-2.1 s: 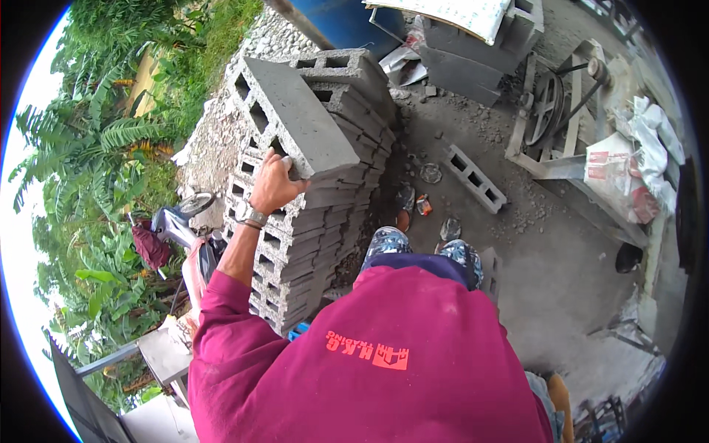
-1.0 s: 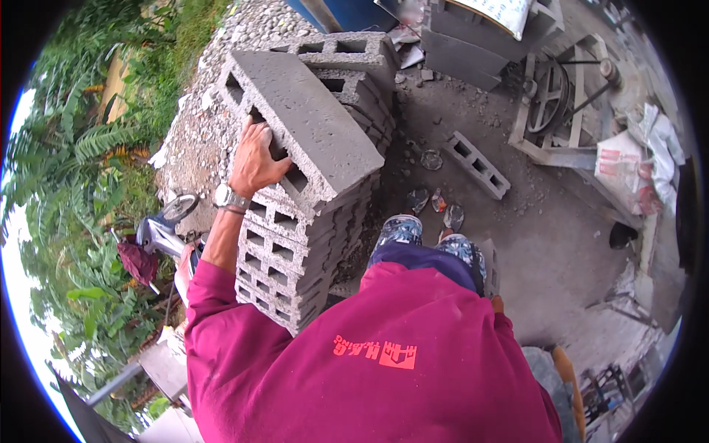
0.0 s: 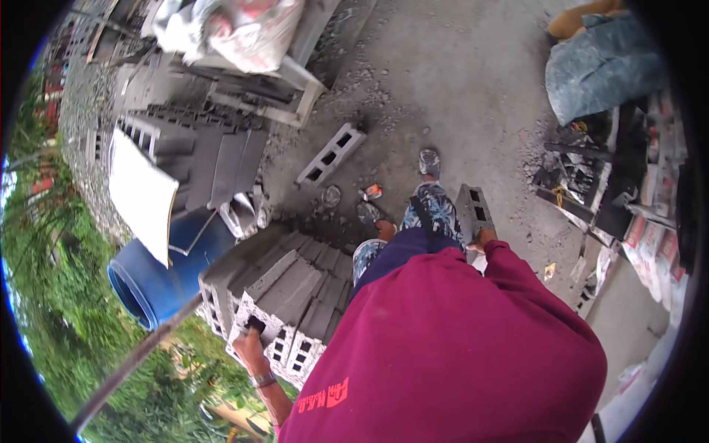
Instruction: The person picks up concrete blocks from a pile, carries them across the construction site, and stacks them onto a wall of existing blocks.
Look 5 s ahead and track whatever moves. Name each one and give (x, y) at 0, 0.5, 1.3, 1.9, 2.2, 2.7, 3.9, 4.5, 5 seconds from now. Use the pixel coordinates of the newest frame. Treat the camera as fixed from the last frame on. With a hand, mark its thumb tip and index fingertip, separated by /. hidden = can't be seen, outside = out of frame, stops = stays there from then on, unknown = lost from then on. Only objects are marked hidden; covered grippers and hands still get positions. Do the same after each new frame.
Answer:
gray hollow concrete block: (277, 297) (390, 124) outside outside outside outside hidden hidden hidden
gray hollow concrete block: (475, 215) (507, 185) (545, 81) (563, 21) outside outside hidden hidden hidden
left hand: (255, 326)/(255, 337) (363, 142)/(363, 144) outside/(420, 8) outside outside outside unknown
right hand: (468, 248)/(482, 238) (500, 212)/(511, 211) (543, 91)/(541, 99) (567, 30)/(569, 35) (576, 3)/(582, 11) outside unknown

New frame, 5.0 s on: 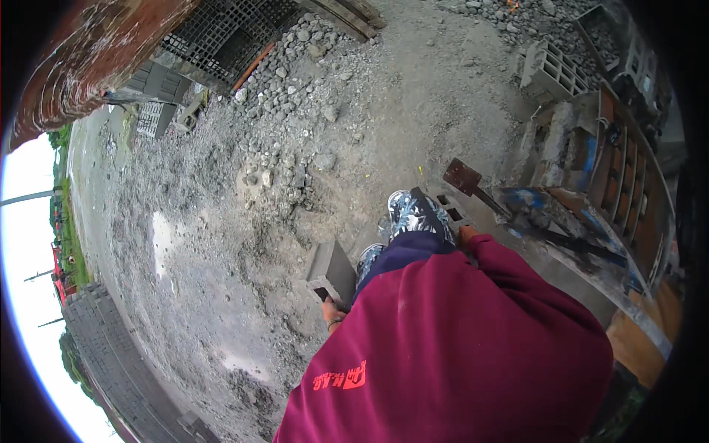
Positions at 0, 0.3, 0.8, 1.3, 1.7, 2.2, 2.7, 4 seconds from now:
gray hollow concrete block: (331, 275) (305, 188) (324, 53) outside outside outside outside outside
gray hollow concrete block: (449, 210) (450, 174) (448, 117) (467, 29) (462, 1) outside outside outside
left hand: (330, 295)/(337, 295) (299, 206)/(304, 210) (310, 61)/(316, 63) outside outside outside outside outside
right hand: (455, 244)/(459, 237) (426, 207)/(428, 207) (437, 134)/(444, 137) (459, 36)/(466, 41) (461, 5)/(465, 7) outside outside outside

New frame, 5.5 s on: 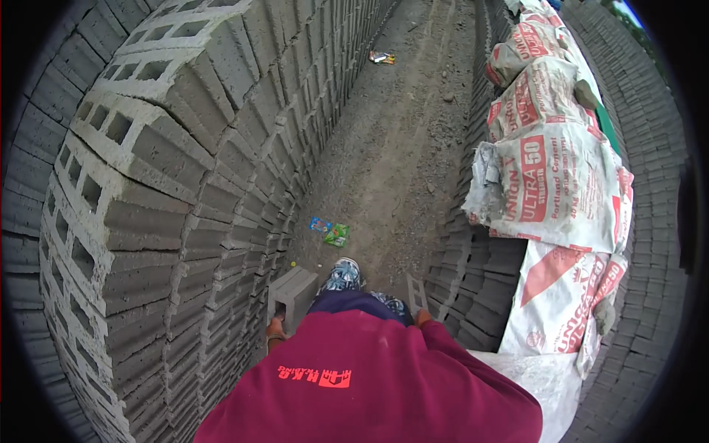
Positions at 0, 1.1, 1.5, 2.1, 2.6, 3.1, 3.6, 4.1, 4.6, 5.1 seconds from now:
gray hollow concrete block: (291, 299) (368, 102) (389, 66) (406, 26) (419, 22) (424, 21) (433, 10) outside outside outside
gray hollow concrete block: (417, 297) (465, 113) (465, 69) (470, 38) (472, 20) outside outside stops
left hand: (281, 316)/(274, 326) (370, 91)/(361, 108) (389, 56)/(384, 67) (409, 15)/(404, 24) (420, 12)/(417, 20) (425, 13)/(425, 20) (435, 2)/(436, 10) outside outside outside
right hand: (410, 320)/(418, 318) (466, 114)/(470, 117) (470, 69)/(478, 75) (479, 50)/(483, 52) (477, 17)/(481, 19) outside outside outside outside outside

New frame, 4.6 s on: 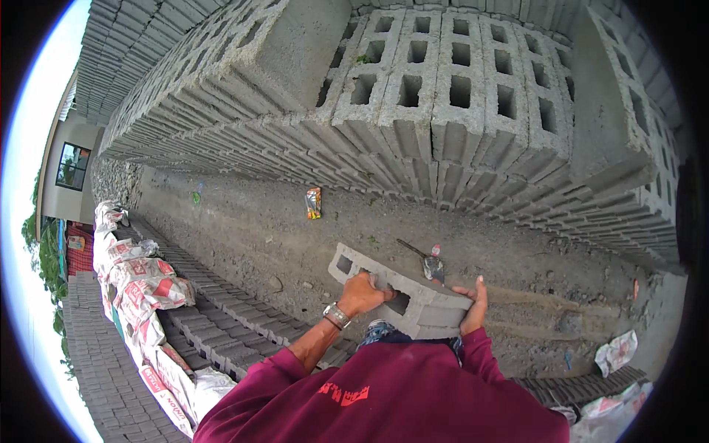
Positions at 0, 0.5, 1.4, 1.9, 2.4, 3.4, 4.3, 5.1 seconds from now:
gray hollow concrete block: (401, 295) (404, 245) (326, 74) (333, 85) (313, 70) (326, 25) stops
gray hollow concrete block: (612, 102) (612, 102) (612, 102) (612, 102) (612, 102) (612, 102) (607, 105) (433, 41)
left hand: (394, 294)/(373, 293) (414, 316)/(375, 284) (299, 79)/(311, 47) (214, 186)/(212, 151) (246, 153)/(239, 130) (276, 148)/(265, 124) (631, 174)/(601, 114) (401, 115)/(315, 83)
right hand: (480, 280)/(455, 289) (507, 298)/(473, 280) (359, 99)/(382, 78) (322, 30)/(347, 6) (298, 12)/outside outside (624, 41)/(601, 32) outside

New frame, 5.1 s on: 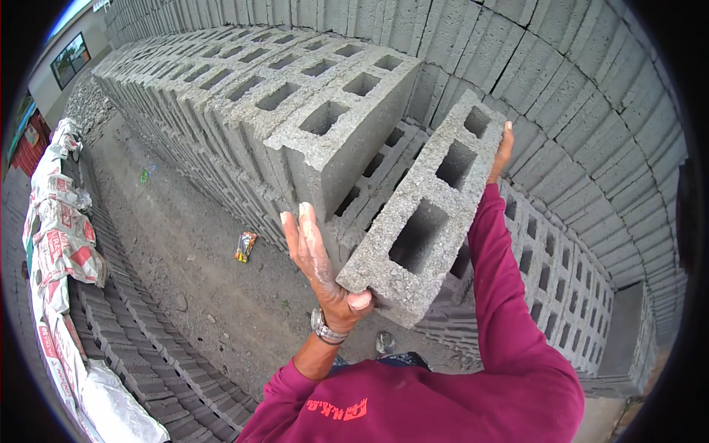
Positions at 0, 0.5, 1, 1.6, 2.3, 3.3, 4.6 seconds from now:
gray hollow concrete block: (430, 205) (394, 149) (397, 144) (390, 163) hidden hidden hidden
left hand: (374, 299)/(314, 218) (352, 205)/(297, 168) (351, 196)/(301, 166) (272, 320)/(289, 312) (131, 256)/(144, 255) (112, 221)/(115, 225) (57, 95)/(60, 87)
right hand: (513, 126)/(492, 117) (460, 101)/(452, 103) (444, 131)/(449, 122) (332, 293)/(326, 278) (324, 307)/(329, 305) (150, 180)/(155, 181) (119, 136)/(119, 138)

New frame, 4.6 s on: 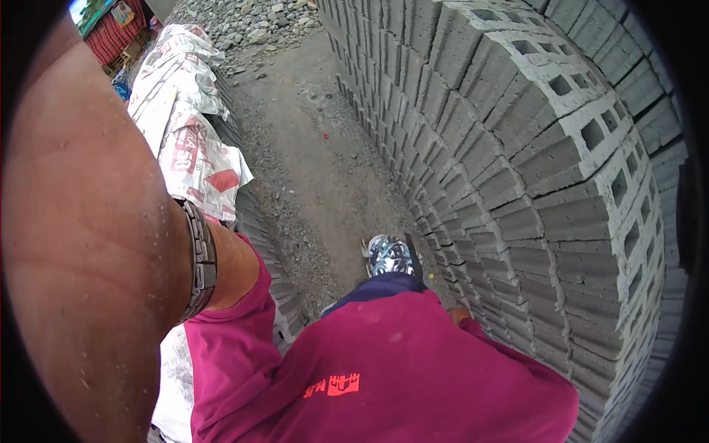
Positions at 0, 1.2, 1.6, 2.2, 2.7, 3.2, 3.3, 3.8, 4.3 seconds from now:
right hand: (448, 314)/(445, 317) (322, 87)/(323, 92) (306, 61)/(307, 64) (339, 7)/(344, 9) (373, 6)/(372, 9) outside outside outside outside

